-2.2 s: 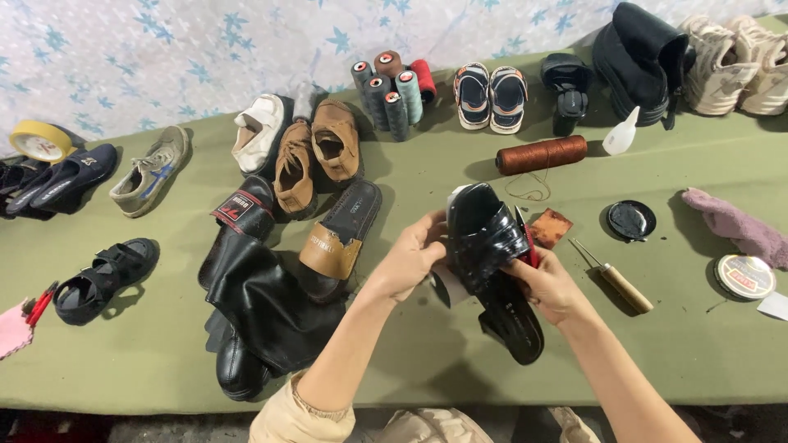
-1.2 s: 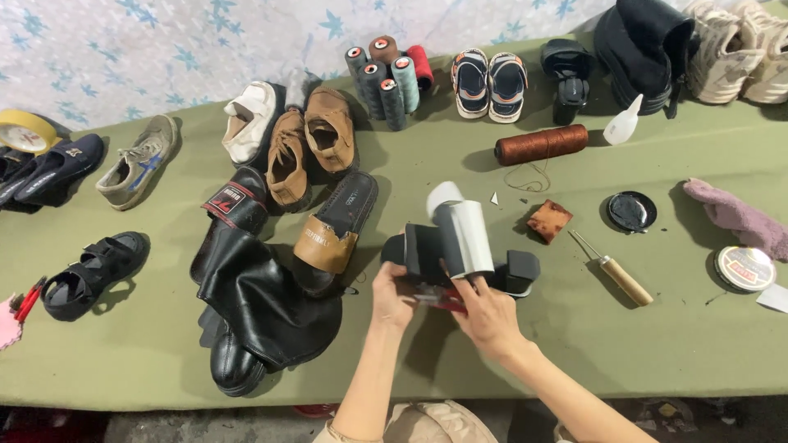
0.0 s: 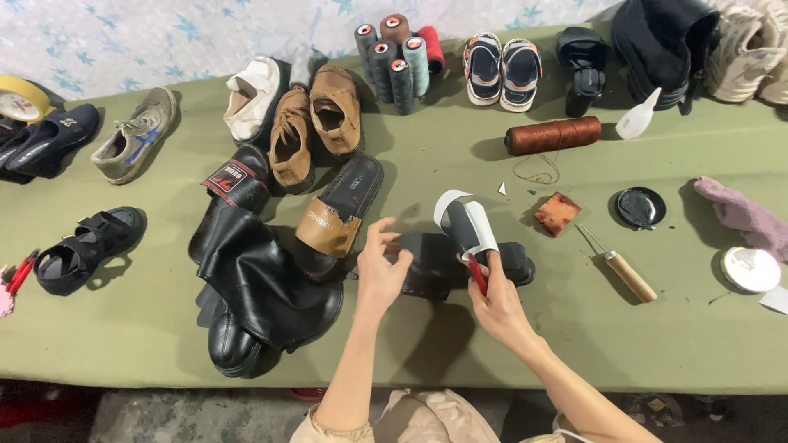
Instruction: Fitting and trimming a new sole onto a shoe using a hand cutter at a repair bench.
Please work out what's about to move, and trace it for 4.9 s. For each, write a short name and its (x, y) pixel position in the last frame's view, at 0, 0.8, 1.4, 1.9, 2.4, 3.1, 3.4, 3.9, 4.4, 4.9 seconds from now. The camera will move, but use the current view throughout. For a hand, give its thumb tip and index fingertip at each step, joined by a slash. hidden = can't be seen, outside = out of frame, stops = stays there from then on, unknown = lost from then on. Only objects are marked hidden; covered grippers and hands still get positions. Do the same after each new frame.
black sole sheet with white backing: (459, 236) (446, 237) (448, 237) (447, 238) (448, 239) (440, 241) (431, 241) (438, 242) (442, 241) (450, 241)
red-handled snips: (477, 272) (468, 266) (472, 268) (470, 270) (468, 275) (451, 270) (447, 246) (451, 258) (466, 264) (475, 274)
left hand: (403, 253)/(391, 221) (388, 276)/(384, 265) (386, 280)/(383, 270) (383, 277)/(383, 273) (385, 277)/(384, 270) (385, 278)/(386, 272) (384, 278)/(384, 272) (385, 278)/(385, 274) (385, 278)/(385, 272) (384, 278)/(382, 264)
right hand: (472, 283)/(479, 249) (467, 278)/(474, 243) (469, 278)/(472, 246) (467, 279)/(466, 248) (463, 287)/(465, 261) (455, 279)/(456, 253) (457, 258)/(443, 233) (467, 273)/(445, 248) (469, 279)/(459, 250) (472, 285)/(471, 259)

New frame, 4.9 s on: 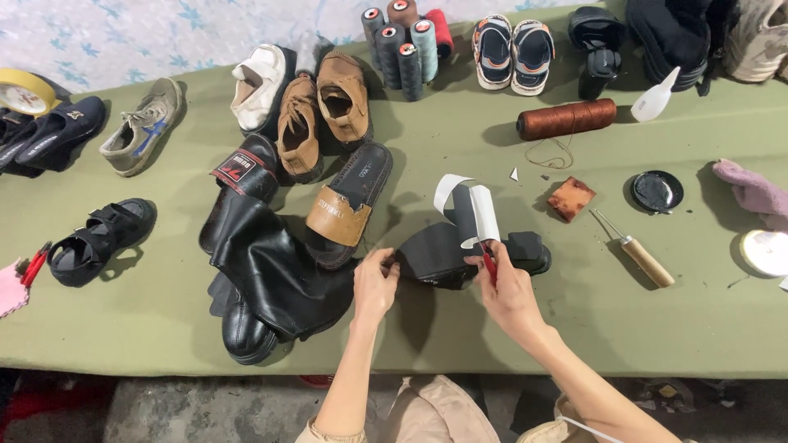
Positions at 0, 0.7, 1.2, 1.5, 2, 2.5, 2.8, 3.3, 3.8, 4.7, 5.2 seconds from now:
red-handled snips: (489, 261) (499, 262) (499, 261) (500, 262) (500, 264) (499, 263) (497, 264) (496, 261) (505, 284) (473, 288) (469, 279)
left hand: (395, 267)/(392, 253) (393, 269)/(392, 236) (423, 265)/(423, 260) (442, 247)/(424, 247) (446, 249)/(444, 220) (448, 250)/(445, 223) (444, 248)/(443, 224) (446, 257)/(442, 216) (448, 255)/(443, 215) (449, 256)/(446, 218) (451, 257)/(448, 221)
right hand: (486, 272)/(484, 245) (490, 266)/(487, 244) (490, 267)/(492, 240) (490, 267)/(496, 240) (490, 267)/(499, 240) (488, 268)/(493, 243) (487, 268)/(492, 244) (485, 265)/(488, 240) (493, 292)/(485, 270) (476, 302)/(474, 306) (469, 289)/(468, 296)

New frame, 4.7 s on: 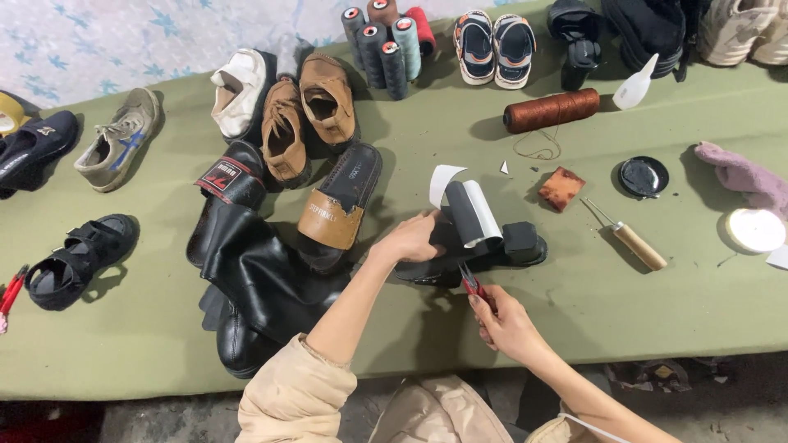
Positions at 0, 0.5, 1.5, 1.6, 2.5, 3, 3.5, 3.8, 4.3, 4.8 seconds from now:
black sole sheet with white backing: (462, 219) (462, 219) (459, 219) (457, 217) (458, 226) (483, 192) (482, 196) (477, 212) (462, 207) (475, 215)
red-handled snips: (472, 283) (467, 275) (469, 275) (469, 274) (499, 295) (530, 253) (524, 251) (519, 269) (517, 278) (515, 275)
left hand: (445, 252)/(440, 215) (447, 254)/(441, 217) (448, 252)/(440, 214) (445, 254)/(440, 213) (441, 228)/(446, 224) (465, 184)/(464, 159) (456, 198)/(474, 169) (456, 238)/(464, 192) (435, 234)/(447, 189) (445, 238)/(465, 198)
right hand: (475, 297)/(473, 301) (468, 284)/(467, 292) (470, 283)/(465, 290) (470, 282)/(464, 290) (497, 283)/(473, 295) (537, 229)/(517, 254) (535, 235)/(520, 261) (525, 253)/(518, 284) (529, 276)/(497, 289) (526, 271)/(496, 286)

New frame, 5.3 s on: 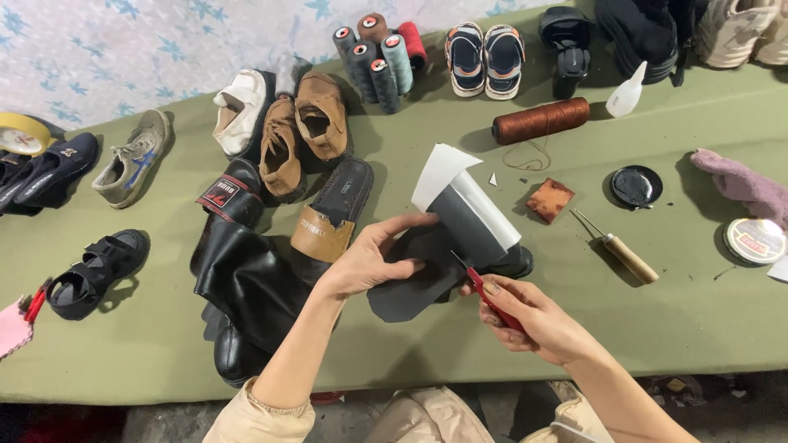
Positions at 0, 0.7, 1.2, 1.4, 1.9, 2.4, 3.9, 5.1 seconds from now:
left hand: (420, 267)/(434, 220) (422, 267)/(433, 221) (416, 260)/(429, 215) (424, 263)/(438, 219) (425, 268)/(442, 225) (427, 267)/(441, 224) (420, 267)/(444, 230) (425, 273)/(448, 234)
right hand: (486, 280)/(470, 301) (494, 286)/(465, 303) (499, 283)/(471, 292) (491, 284)/(466, 294) (490, 284)/(465, 296) (486, 282)/(475, 305) (489, 279)/(466, 303) (481, 286)/(483, 320)

